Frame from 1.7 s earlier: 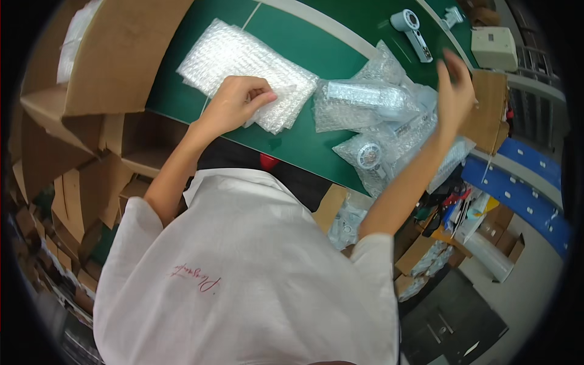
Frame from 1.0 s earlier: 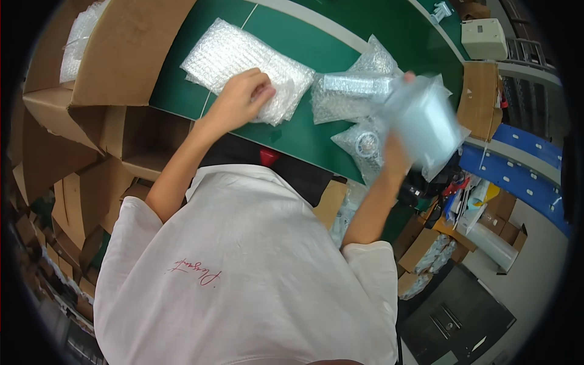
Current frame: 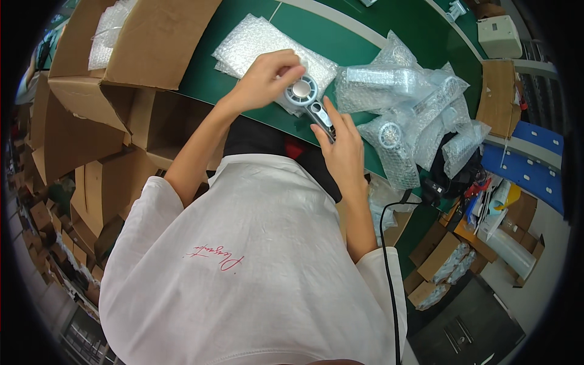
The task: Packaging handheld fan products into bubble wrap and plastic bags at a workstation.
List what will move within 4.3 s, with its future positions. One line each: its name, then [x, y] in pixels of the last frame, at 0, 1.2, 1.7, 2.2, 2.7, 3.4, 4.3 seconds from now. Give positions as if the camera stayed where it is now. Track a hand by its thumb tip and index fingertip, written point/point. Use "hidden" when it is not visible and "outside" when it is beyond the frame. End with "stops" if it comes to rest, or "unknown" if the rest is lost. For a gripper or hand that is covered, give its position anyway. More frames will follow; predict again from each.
light blue handheld fan: [312, 104] [360, 134] [352, 135] stops
light blue handheld fan: hidden [384, 3] [384, 3] [384, 3] [408, 12] [305, 110] [371, 74]
bubble wrap bag: [276, 64] [358, 131] [349, 134] [354, 134] stops
bubble wrap bag: hidden [274, 64] [272, 58] [265, 62] [269, 64] [269, 62] [340, 54]
left hand: [304, 82]/[297, 85] [353, 174]/[351, 168] [303, 93]/[299, 83] [297, 88]/[293, 82] [299, 82]/[295, 81] [285, 89]/[282, 87] [362, 70]/[356, 66]
right hand: [317, 128]/[327, 103] [356, 172]/[352, 156] [356, 160]/[351, 151] [413, 59]/[415, 49] [405, 28]/[414, 30] [302, 126]/[315, 110] [415, 98]/[367, 71]

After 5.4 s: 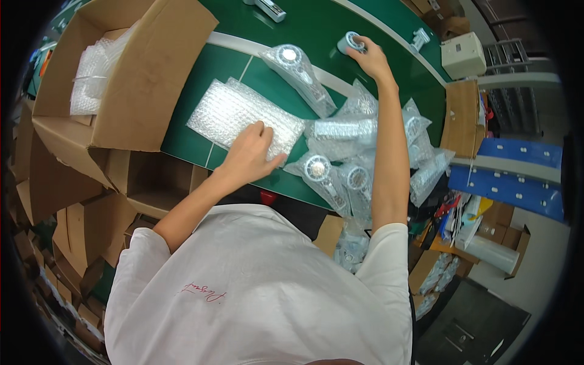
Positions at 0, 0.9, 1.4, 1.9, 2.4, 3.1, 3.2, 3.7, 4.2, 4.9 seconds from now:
light blue handheld fan: [358, 47] [280, 153] [282, 157] [312, 160] [306, 157] [330, 65] [327, 71] stops
light blue handheld fan: [266, 7] [266, 7] [266, 7] [266, 7] [266, 7] [266, 7] [266, 7] [334, 26] [352, 58] [270, 152]
bubble wrap bag: [245, 119] [239, 116] [251, 121] [286, 131] [291, 162] [328, 66] [327, 71] [329, 76] stops
bubble wrap bag: hidden hidden hidden [223, 124] [223, 124] [244, 122] [245, 120] [243, 119] [240, 121] [238, 118]
left hand: [276, 148]/[269, 145] [265, 139]/[266, 136] [271, 130]/[267, 131] [303, 167]/[297, 169] [328, 187]/[323, 185] [280, 144]/[275, 140] [278, 145]/[273, 139] [272, 144]/[268, 142] [267, 146]/[264, 145] [253, 125]/[253, 126]
right hand: [344, 53]/[350, 44] [273, 176]/[282, 156] [285, 182]/[294, 154] [339, 159]/[313, 142] [369, 158]/[327, 129] [334, 91]/[339, 79] [333, 92]/[335, 83] [343, 39]/[349, 27] [358, 83]/[337, 64] [275, 173]/[285, 149]

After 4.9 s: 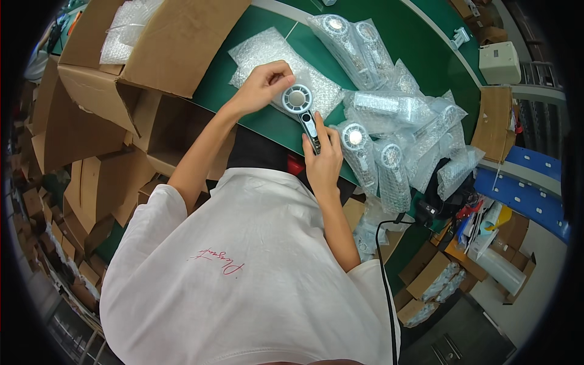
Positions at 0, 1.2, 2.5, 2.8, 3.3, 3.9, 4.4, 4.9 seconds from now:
light blue handheld fan: [305, 115] [334, 157] [325, 55] stops
light blue handheld fan: outside outside [381, 3] [387, 68] [313, 117] [331, 173] [360, 262] [359, 265]
bubble wrap bag: [278, 73] [315, 144] [326, 57] stops
bubble wrap bag: hidden [284, 77] [285, 81] [282, 81] [289, 78] [311, 126] [354, 229] [348, 260]
left hand: [292, 84]/[291, 85] [368, 171]/[361, 170] [306, 109]/[301, 109] [296, 107]/[293, 109] [284, 82]/[281, 93] [287, 167]/[285, 172] [339, 252]/[333, 251] [349, 237]/[352, 235]
right hand: [307, 138]/[321, 114] [388, 134]/[350, 118] [385, 19]/[389, 16] [372, 97]/[369, 74] [307, 136]/[317, 118] [329, 182]/[333, 160] [320, 280]/[339, 256] [358, 272]/[356, 270]

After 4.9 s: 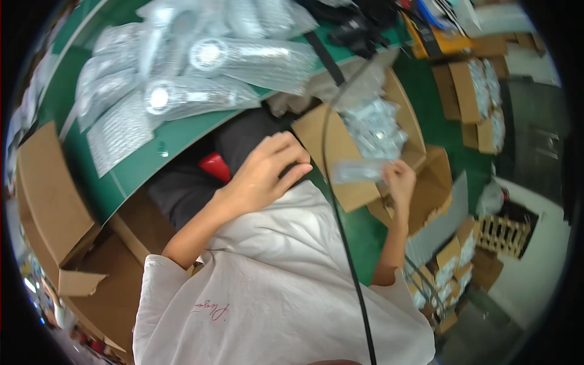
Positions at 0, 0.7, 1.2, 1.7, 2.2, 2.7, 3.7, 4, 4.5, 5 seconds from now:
light blue handheld fan: [190, 96] [182, 96] [229, 92] [243, 99] [352, 179] [375, 143] hidden hidden hidden hidden
bubble wrap bag: [199, 96] [183, 98] [231, 92] [247, 99] [351, 179] [375, 143] hidden hidden hidden hidden
bubble-wrapped fan: [248, 61] [248, 61] [248, 61] [246, 72] [355, 176] [378, 136] hidden hidden hidden hidden
bubble-wrapped fan: outside outside outside outside outside outside outside outside [325, 157] hidden
bubble-wrapped fan: hidden outside outside outside outside outside [376, 127] hidden hidden hidden
bubble-wrapped fan: hidden outside outside outside outside outside outside outside outside [282, 7]
left hand: [301, 165]/[300, 159] [251, 103]/[251, 98] [301, 93]/[295, 89] outside outside unknown
right hand: [389, 168]/[387, 167] [285, 155]/[299, 123] [275, 102]/[287, 70] [286, 114]/[295, 108] [373, 181]/[375, 177] [364, 156]/[365, 149] [358, 148]/[354, 144] [306, 167]/[291, 166] [328, 171]/[323, 164] [330, 157]/[327, 152]

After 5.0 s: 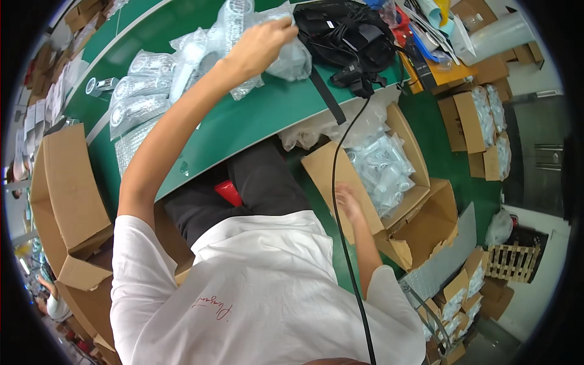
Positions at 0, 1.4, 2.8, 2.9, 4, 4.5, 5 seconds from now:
bubble-wrapped fan: [187, 68] [187, 68] [187, 68] [187, 68] [193, 51] [300, 191] [322, 193]
bubble-wrapped fan: [235, 32] [235, 32] [314, 153] [313, 156] [375, 168] hidden hidden
bubble-wrapped fan: [290, 53] [367, 195] hidden hidden hidden hidden hidden
bubble-wrapped fan: [261, 54] [261, 54] [266, 139] [263, 144] [376, 162] hidden hidden
left hand: [272, 38]/[290, 27] [283, 130]/[288, 111] [295, 191]/[301, 190] [291, 202]/[296, 199] [195, 76]/[191, 67] [292, 217]/[288, 210] [305, 203]/[308, 191]
right hand: [335, 190]/[333, 184] [368, 192]/[361, 189] [329, 153]/[290, 130] [329, 168]/[293, 142] [368, 185]/[379, 179] [328, 184]/[298, 167] [345, 195]/[330, 186]

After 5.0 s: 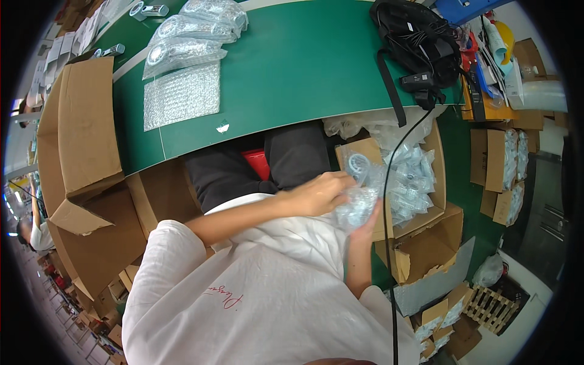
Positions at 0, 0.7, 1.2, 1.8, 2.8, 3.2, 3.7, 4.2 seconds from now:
light blue handheld fan: [192, 28] [192, 28] [184, 23] outside [373, 195] [411, 199] hidden hidden
light blue handheld fan: [214, 11] [216, 10] [222, 3] outside [395, 218] [414, 199] hidden hidden
light blue handheld fan: [179, 51] [179, 51] [179, 51] [191, 19] [345, 183] [406, 201] hidden hidden
bubble wrap bag: [192, 28] [192, 28] [184, 23] outside [372, 198] [411, 199] hidden hidden
bubble wrap bag: [214, 11] [216, 10] [222, 3] outside [391, 224] [414, 199] hidden hidden
bubble wrap bag: [182, 54] [182, 54] [182, 54] [191, 21] [344, 184] [406, 201] hidden hidden
bubble-wrapped fan: [359, 190] [399, 175] [399, 175] hidden hidden hidden hidden hidden
left hand: [342, 196]/[348, 185] [220, 39]/[223, 26] [241, 24]/[239, 12] outside [358, 240]/[361, 241] [315, 196]/[317, 190] [249, 154]/[249, 153] [223, 121]/[226, 113]
right hand: [375, 197]/[363, 184] [388, 183]/[401, 181] [389, 183]/[399, 175] [340, 178]/[338, 170] [391, 221]/[380, 191] [406, 192]/[407, 190] [403, 166]/[413, 161] [394, 181]/[403, 178]

